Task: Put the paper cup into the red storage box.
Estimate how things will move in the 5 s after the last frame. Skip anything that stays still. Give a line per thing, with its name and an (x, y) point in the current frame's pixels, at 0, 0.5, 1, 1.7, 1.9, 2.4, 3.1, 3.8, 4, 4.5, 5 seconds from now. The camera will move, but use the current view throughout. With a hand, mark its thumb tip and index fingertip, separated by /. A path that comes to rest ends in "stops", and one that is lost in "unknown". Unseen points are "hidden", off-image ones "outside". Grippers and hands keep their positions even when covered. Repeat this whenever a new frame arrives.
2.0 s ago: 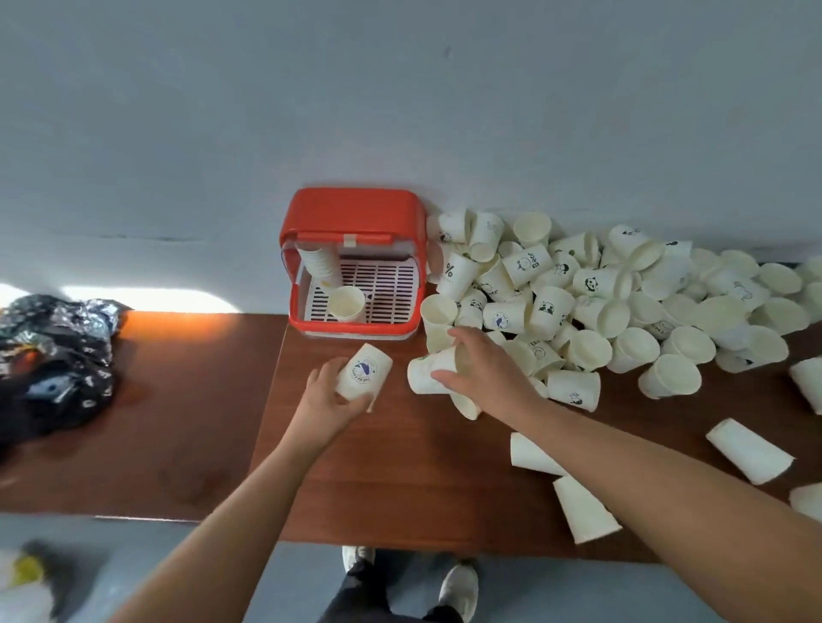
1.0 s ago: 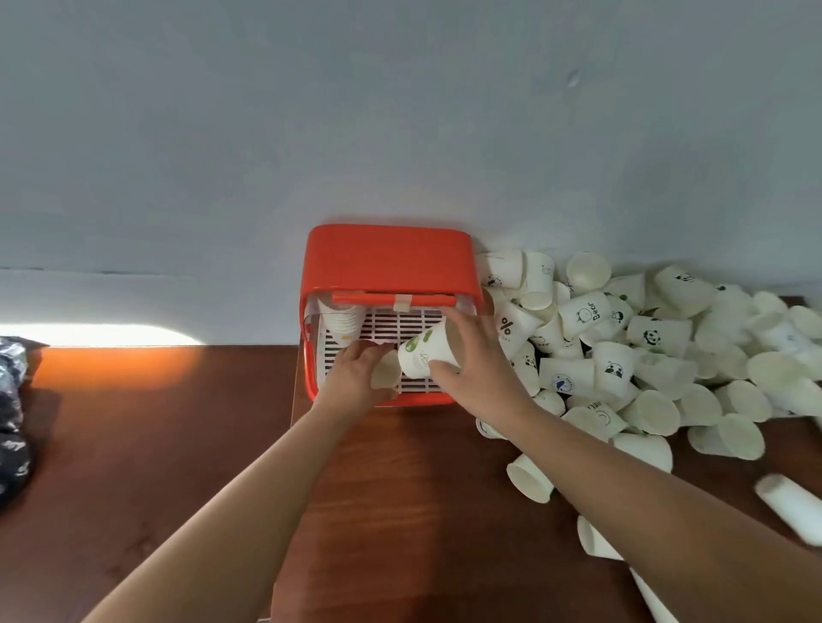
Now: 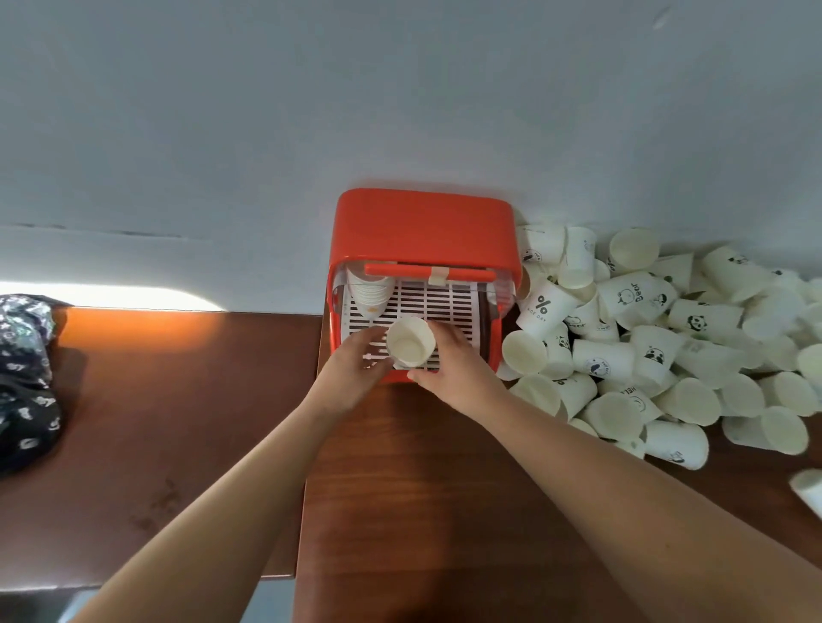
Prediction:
white paper cup: (534, 396) (534, 396) (546, 396) (539, 408) (508, 391) (415, 337) (400, 341) hidden hidden hidden hidden
white paper cup: hidden (597, 410) (626, 419) (622, 407) (605, 374) (502, 341) (421, 322) (405, 338) stops
paper cup with percent sign: (546, 310) (546, 310) (546, 310) (546, 310) (546, 310) (546, 310) (546, 310) (546, 310) (546, 310) (550, 308) (570, 329)
left hand: (391, 359)/(388, 331) (515, 428)/(501, 393) (562, 415)/(529, 372) (551, 426)/(517, 379) (524, 408)/(487, 365) (429, 356)/(396, 316) (381, 329)/(376, 323) (396, 360)/(388, 337) (481, 384)/(486, 374) (518, 380)/(512, 363) (520, 369)/(511, 369)
right hand: (408, 369)/(424, 318) (593, 416)/(605, 379) (620, 451)/(623, 389) (625, 429)/(633, 379) (608, 396)/(618, 340) (505, 355)/(521, 311) (417, 335)/(433, 293) (457, 373)/(459, 338) (553, 351)/(560, 327) (574, 316)/(571, 307) (589, 333)/(585, 328)

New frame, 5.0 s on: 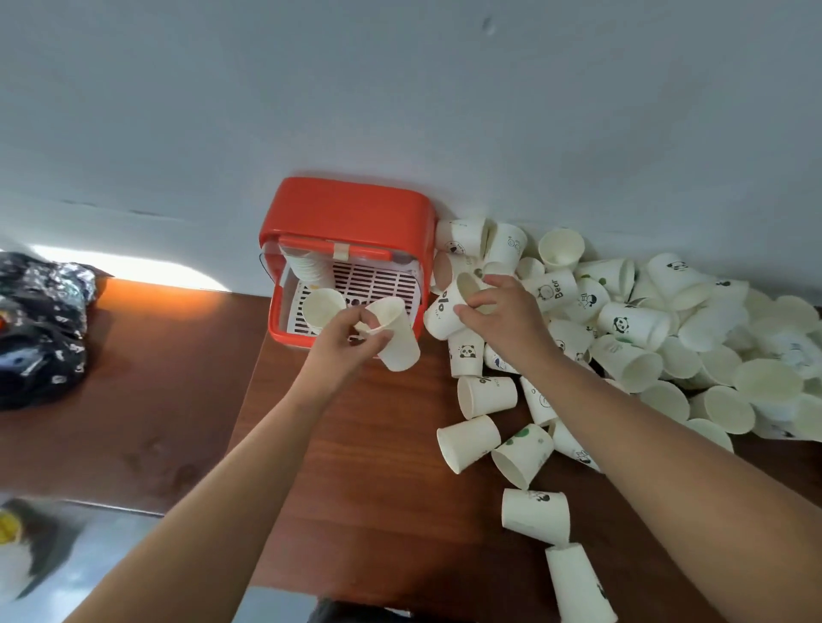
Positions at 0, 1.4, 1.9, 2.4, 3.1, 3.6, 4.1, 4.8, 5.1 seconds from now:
paper cup with percent sign: (453, 307) (322, 308) (325, 308) (325, 308) (325, 308) (325, 308) (325, 308) hidden hidden
white printed paper cup: (467, 443) (467, 443) (467, 443) (468, 439) (465, 435) (439, 372) (285, 275) (339, 301) (344, 315)
paper cup with small black drawing: (579, 586) (579, 586) (579, 586) (579, 586) (598, 551) (574, 398) (378, 306) (361, 284) (349, 289)
left hand: (389, 333)/(377, 332) (301, 300)/(308, 285) (298, 318)/(295, 301) (448, 445)/(453, 429) (478, 471)/(461, 425) (461, 413)/(433, 373) (282, 305)/(245, 271) (327, 317)/(320, 265) (328, 332)/(331, 279)
right hand: (458, 308)/(461, 306) (313, 327)/(323, 280) (353, 337)/(377, 304) (541, 524)/(574, 506) (583, 552)/(609, 526) (553, 422)/(586, 395) (348, 304)/(377, 265) (342, 300)/(368, 264) (346, 303)/(366, 262)

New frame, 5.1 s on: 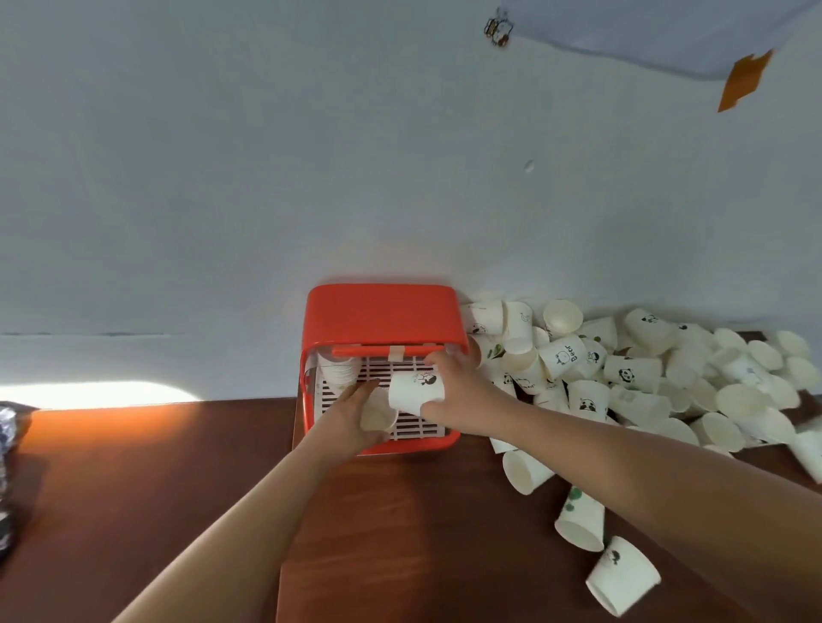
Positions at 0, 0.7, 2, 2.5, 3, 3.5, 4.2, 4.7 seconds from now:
white printed paper cup: (378, 411) (359, 416) hidden hidden hidden hidden hidden hidden
paper cup with small black drawing: (416, 390) (383, 396) (386, 408) (386, 408) (386, 408) hidden hidden hidden
paper cup with panda print: (503, 426) (503, 426) (503, 426) (504, 424) (518, 418) (451, 431) (387, 413) hidden
paper cup with panda print: (588, 401) (588, 401) (588, 401) (587, 401) (581, 388) (522, 391) (441, 388) (386, 410)
left hand: (392, 437)/(377, 380) (374, 443)/(366, 386) (486, 480)/(481, 472) (512, 416)/(474, 413) (533, 415)/(491, 394) (461, 437)/(417, 406) (397, 442)/(372, 387) (378, 411)/(366, 387)
right hand: (422, 407)/(424, 361) (374, 414)/(391, 369) (601, 476)/(606, 441) (592, 405)/(610, 380) (593, 395)/(598, 393) (531, 395)/(545, 393) (442, 402)/(455, 360) (388, 433)/(393, 379)

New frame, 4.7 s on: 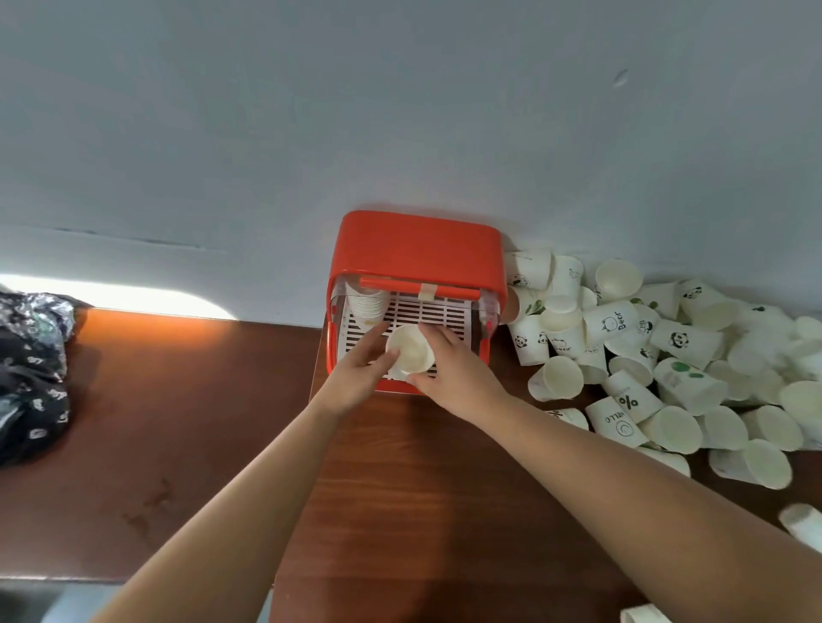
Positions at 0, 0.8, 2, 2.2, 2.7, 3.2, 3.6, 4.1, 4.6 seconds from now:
paper cup with percent sign: (568, 420) (568, 420) (543, 404) (508, 377) (428, 349) (392, 353) (397, 374) (417, 402) (442, 366)
paper cup with HELLO smiley: (616, 424) (616, 424) (599, 353) (565, 340) (497, 313) (460, 326) (441, 329) (437, 375) (459, 350)
stack of nested paper cups: (407, 357) (407, 357) (407, 357) (407, 357) (407, 357) (407, 357) (407, 357) (407, 357) (381, 351)
left hand: (401, 349)/(392, 324) (540, 434)/(527, 416) (555, 422)/(516, 381) (519, 397)/(473, 363) (432, 338)/(390, 314) (411, 363)/(383, 322) (423, 377)/(378, 300) (423, 346)/(413, 350) (365, 353)/(340, 331)
right hand: (409, 372)/(421, 319) (618, 420)/(622, 386) (623, 384)/(623, 344) (585, 366)/(588, 318) (506, 331)/(515, 300) (467, 345)/(476, 297) (442, 343)/(449, 288) (422, 411)/(408, 349) (444, 373)/(446, 329)

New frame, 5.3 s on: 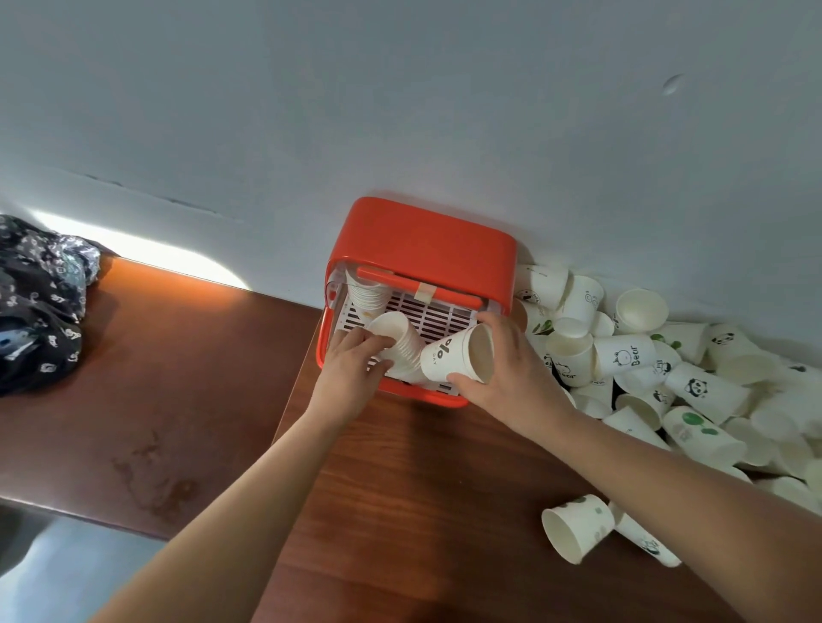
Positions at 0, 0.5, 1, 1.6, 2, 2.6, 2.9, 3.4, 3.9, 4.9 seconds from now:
paper cup with percent sign: (453, 356) (466, 347) (435, 356) hidden hidden hidden hidden hidden hidden hidden
paper cup with HELLO smiley: (475, 353) (490, 349) (439, 349) hidden hidden hidden hidden hidden hidden hidden
paper cup with green spots: (578, 527) (578, 527) (578, 527) (578, 527) (578, 527) (578, 527) (578, 527) (576, 521) (554, 491) (411, 377)
paper cup with small black drawing: hidden hidden hidden hidden hidden hidden outside outside outside (523, 377)
stack of nested paper cups: (399, 344) (432, 361) (433, 358) (427, 317) (414, 309) stops
left hand: (386, 362)/(389, 342) (416, 368)/(427, 348) (384, 344)/(381, 325) (382, 320)/(351, 288) (385, 304)/(356, 282) (370, 319)/(344, 283) (374, 351)/(362, 336) (597, 555)/(582, 528) (578, 550)/(563, 493) (440, 405)/(406, 350)
right hand: (451, 377)/(476, 312) (463, 369)/(493, 312) (430, 377)/(441, 316) (414, 328)/(444, 297) (412, 316)/(427, 307) (407, 326)/(429, 299) (466, 383)/(474, 367) (679, 559)/(677, 513) outside (533, 409)/(556, 359)

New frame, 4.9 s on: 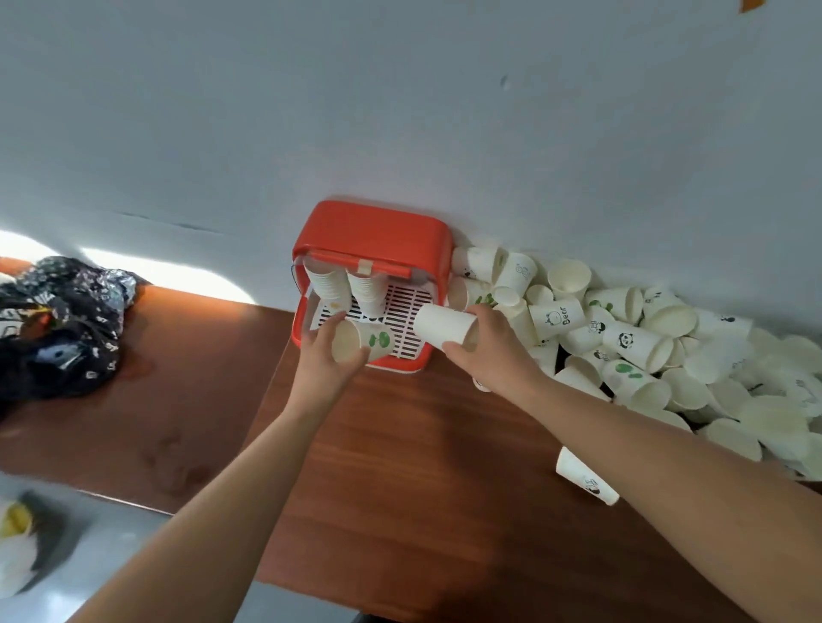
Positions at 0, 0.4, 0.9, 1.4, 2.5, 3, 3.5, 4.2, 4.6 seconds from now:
paper cup with green spots: (362, 340) (397, 337) (405, 345) (404, 348) hidden hidden hidden hidden hidden
paper cup with small black drawing: (446, 328) (448, 326) (413, 333) (402, 336) (408, 337) (408, 337) (408, 337) hidden hidden
white paper cup: (495, 366) (495, 366) (495, 366) (495, 366) (502, 369) (472, 364) (387, 321) (398, 314) hidden
paper cup with Beer drawing: (557, 317) (557, 317) (557, 317) (557, 317) (542, 322) (533, 327) (469, 331) (419, 324) (396, 323)
paper cup with blue logo: hidden hidden hidden hidden hidden hidden (583, 330) (583, 330) (523, 339)
left hand: (370, 348)/(344, 308) (403, 350)/(390, 315) (384, 334)/(389, 317) (388, 336)/(394, 321) (512, 386)/(500, 347) (483, 374)/(468, 339) (405, 328)/(382, 294) (414, 315)/(409, 295) (406, 329)/(390, 298)
right hand: (444, 346)/(469, 309) (444, 338)/(471, 300) (411, 356)/(425, 310) (398, 357)/(415, 318) (578, 353)/(568, 318) (559, 353)/(558, 329) (469, 356)/(484, 327) (408, 347)/(424, 314) (506, 354)/(531, 349)

